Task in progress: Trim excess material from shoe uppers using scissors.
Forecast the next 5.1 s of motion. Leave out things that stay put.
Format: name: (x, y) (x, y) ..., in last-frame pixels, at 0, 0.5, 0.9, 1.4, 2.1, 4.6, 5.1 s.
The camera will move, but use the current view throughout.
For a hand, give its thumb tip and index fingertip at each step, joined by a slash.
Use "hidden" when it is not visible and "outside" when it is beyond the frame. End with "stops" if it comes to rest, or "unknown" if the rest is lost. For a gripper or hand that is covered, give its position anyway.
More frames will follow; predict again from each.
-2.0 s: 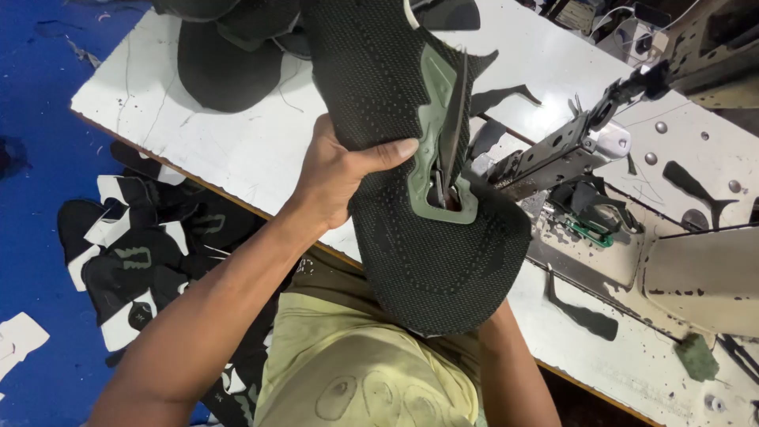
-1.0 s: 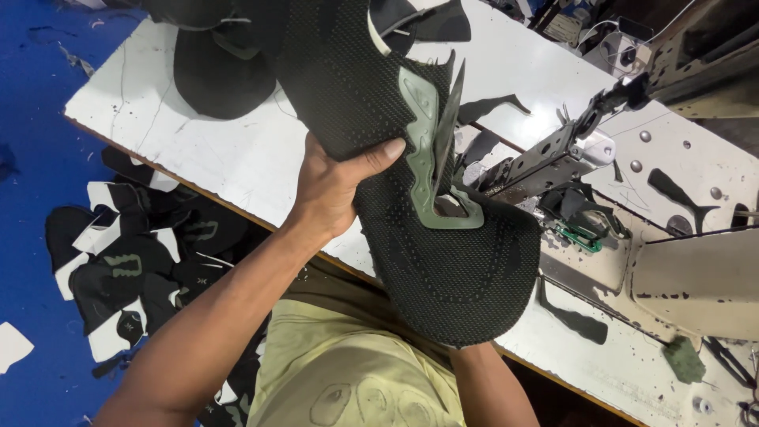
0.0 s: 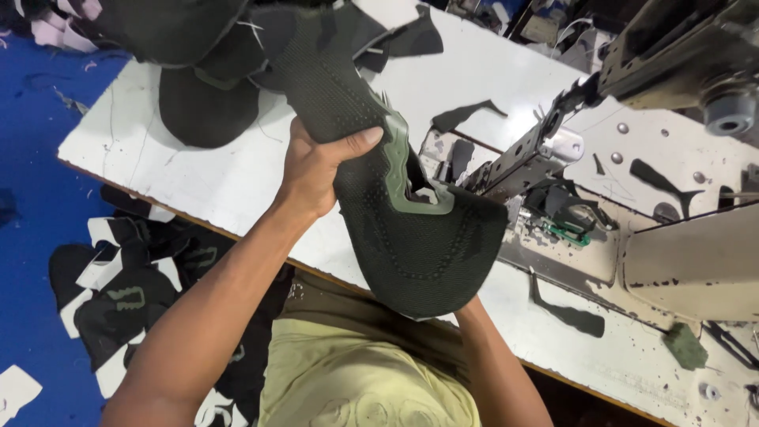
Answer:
large metal scissors: (421, 190) (476, 292) (469, 232) (473, 222) (462, 216) (462, 237) (450, 232)
black knit shoe upper with green trim: (379, 166) (362, 109) (395, 143) (406, 163) (406, 165) hidden hidden
left hand: (377, 137)/(372, 119) (379, 67)/(383, 39) (419, 116)/(434, 82) (426, 135)/(438, 100) (423, 142)/(443, 104) unknown
right hand: (405, 259)/(413, 232) (466, 325)/(453, 315) (460, 272)/(442, 260) (464, 264)/(445, 247) (441, 254)/(435, 252) (452, 269)/(443, 257) (439, 274)/(433, 261)

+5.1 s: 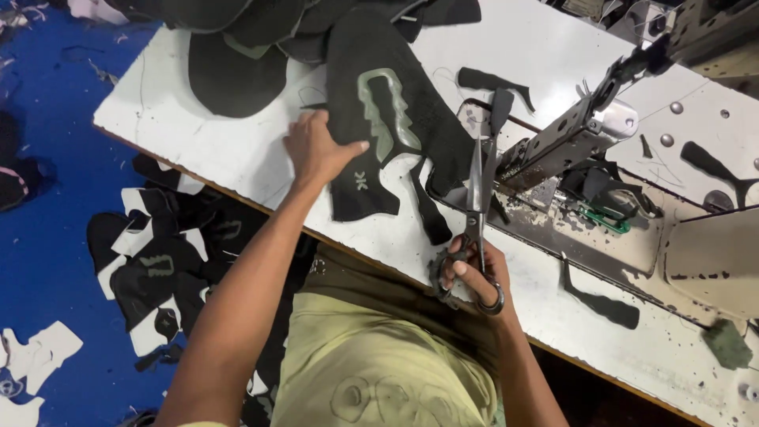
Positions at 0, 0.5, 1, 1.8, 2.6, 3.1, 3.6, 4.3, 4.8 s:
large metal scissors: (474, 223) (437, 258) (442, 237) (428, 196) (439, 188) (446, 206) (442, 231) (443, 234) (440, 240)
black knit shoe upper with green trim: (382, 119) (413, 142) (410, 145) (361, 123) (373, 122) (386, 142) (393, 147) (412, 160) (407, 166)
left hand: (360, 146)/(331, 120) (395, 149)/(398, 143) (400, 161)/(404, 148) (358, 159)/(361, 149) (366, 172)/(368, 151) (378, 183)/(378, 161) (371, 178)/(376, 140) (388, 178)/(399, 141) (392, 179)/(398, 150)
right hand: (460, 265)/(455, 251) (430, 306)/(417, 287) (417, 305)/(408, 285) (402, 280)/(395, 248) (404, 265)/(406, 249) (410, 255)/(412, 227) (423, 273)/(427, 257) (428, 291)/(424, 267) (424, 286)/(426, 284)

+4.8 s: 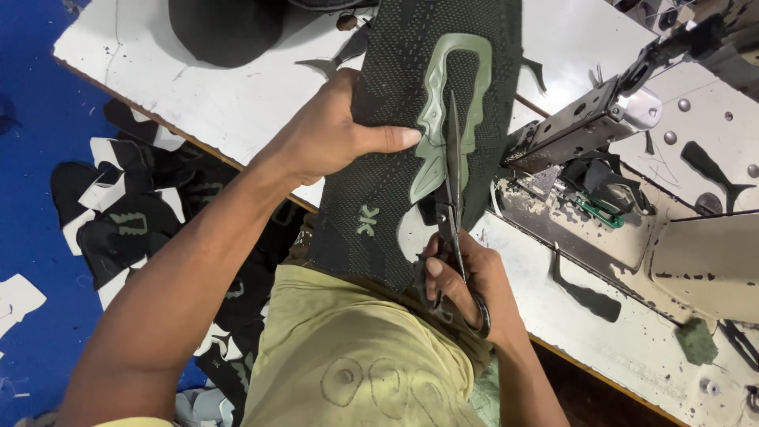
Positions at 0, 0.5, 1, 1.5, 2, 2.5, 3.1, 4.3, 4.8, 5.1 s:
large metal scissors: (449, 213) (451, 213) (458, 208) (449, 199) (453, 184) (452, 193) (446, 178) (441, 170) (429, 159) (424, 144)
black knit shoe upper with green trim: (427, 130) (437, 139) (445, 150) (435, 140) (437, 135) (433, 151) (429, 141) (425, 151) (420, 139) (407, 146)
left hand: (411, 143)/(417, 112) (411, 156)/(426, 130) (420, 160)/(424, 121) (429, 146)/(419, 83) (425, 146)/(431, 99) (423, 158)/(433, 88) (419, 142)/(418, 60) (416, 136)/(419, 111) (403, 125)/(404, 90) (396, 113)/(406, 66)
right hand: (430, 260)/(431, 258) (439, 267)/(435, 253) (432, 257)/(433, 241) (425, 251)/(424, 235) (420, 241)/(414, 231) (429, 256)/(428, 235) (424, 232)/(415, 206) (423, 232)/(416, 194) (414, 206)/(415, 160) (400, 208)/(389, 151)

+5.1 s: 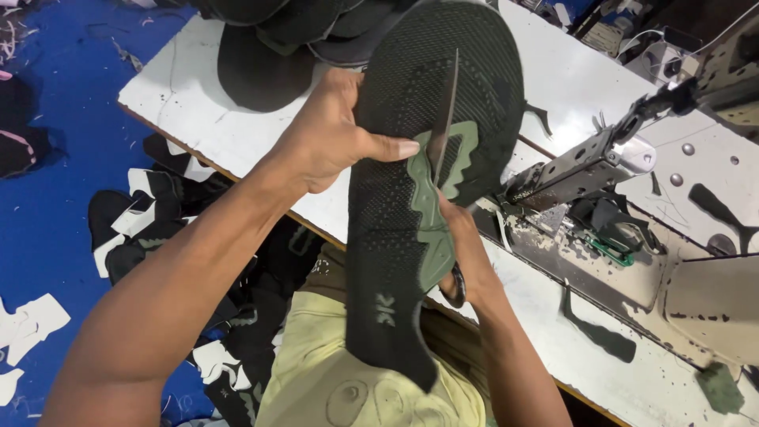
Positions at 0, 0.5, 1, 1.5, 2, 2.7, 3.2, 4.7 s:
large metal scissors: (436, 178) (427, 162) (415, 121) (427, 159) (430, 139) (438, 135) (433, 115) (466, 60)
black knit shoe upper with green trim: (421, 178) (432, 179) (462, 146) (483, 176) (481, 137) (482, 128) (495, 109) (450, 55)
left hand: (411, 149)/(420, 111) (399, 136)/(401, 100) (389, 140)/(384, 108) (378, 151)/(390, 103) (385, 140)/(395, 93) (414, 120)/(425, 95) (418, 95)/(428, 61) (438, 22)/outside
right hand: (413, 235)/(404, 184) (402, 240)/(412, 191) (382, 219)/(381, 212) (393, 236)/(394, 238) (409, 227)/(401, 226) (412, 215)/(400, 209) (419, 201)/(408, 195) (451, 177)/(448, 171)

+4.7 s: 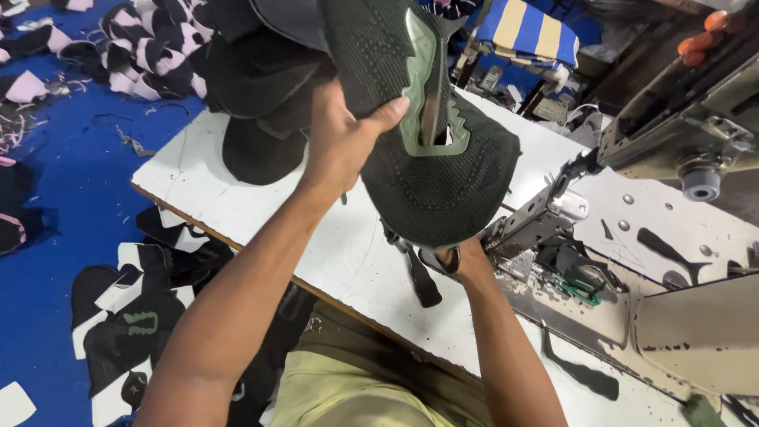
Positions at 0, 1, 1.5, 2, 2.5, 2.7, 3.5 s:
large metal scissors: (433, 130) (433, 147) (436, 159) (433, 160) (428, 152) (428, 155) (444, 268)
black knit shoe upper with green trim: (415, 125) (411, 129) (407, 148) (411, 142) (410, 144) (405, 146) (410, 133)
left hand: (404, 102)/(400, 82) (411, 121)/(402, 106) (410, 129)/(406, 97) (410, 133)/(405, 111) (402, 134)/(396, 112) (397, 134)/(390, 110) (399, 98)/(389, 68)
right hand: (428, 226)/(425, 222) (400, 213)/(393, 212) (434, 234)/(433, 220) (436, 232)/(435, 224) (447, 247)/(445, 245) (450, 251)/(448, 251) (436, 246)/(436, 253)

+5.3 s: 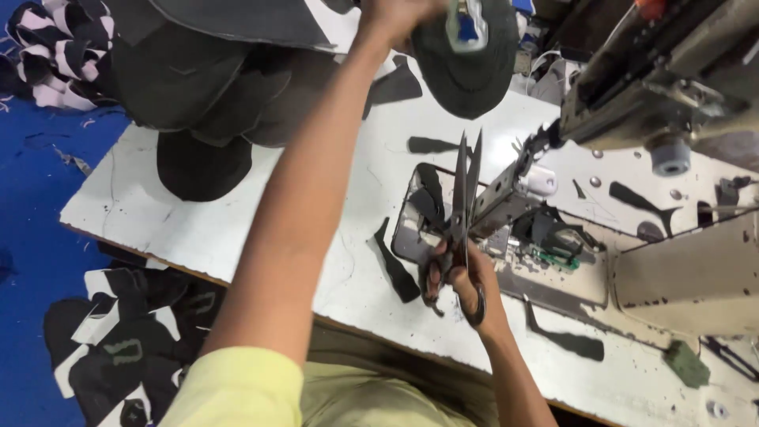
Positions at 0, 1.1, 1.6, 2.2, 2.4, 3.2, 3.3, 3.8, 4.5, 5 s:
large metal scissors: (458, 231) (422, 269) (426, 242) (426, 233) (424, 218) (431, 187) (430, 184) (421, 206) (438, 244) (446, 235)
black knit shoe upper with green trim: hidden (358, 36) (342, 116) (352, 113) (357, 121) (355, 130) (355, 128) (357, 126) (380, 133) (401, 159)
left hand: (427, 34)/(406, 18) outside (308, 114)/(259, 47) (335, 141)/(331, 104) (345, 146)/(344, 116) (349, 159)/(349, 141) (349, 159)/(350, 144) (345, 154)/(341, 122) (356, 150)/(356, 115) (381, 174)/(392, 122)
right hand: (458, 273)/(437, 254) (422, 304)/(402, 280) (412, 291)/(403, 265) (404, 293)/(396, 270) (404, 282)/(398, 260) (401, 261)/(406, 253) (397, 260)/(403, 252) (406, 267)/(400, 272) (436, 298)/(413, 272) (447, 299)/(423, 257)

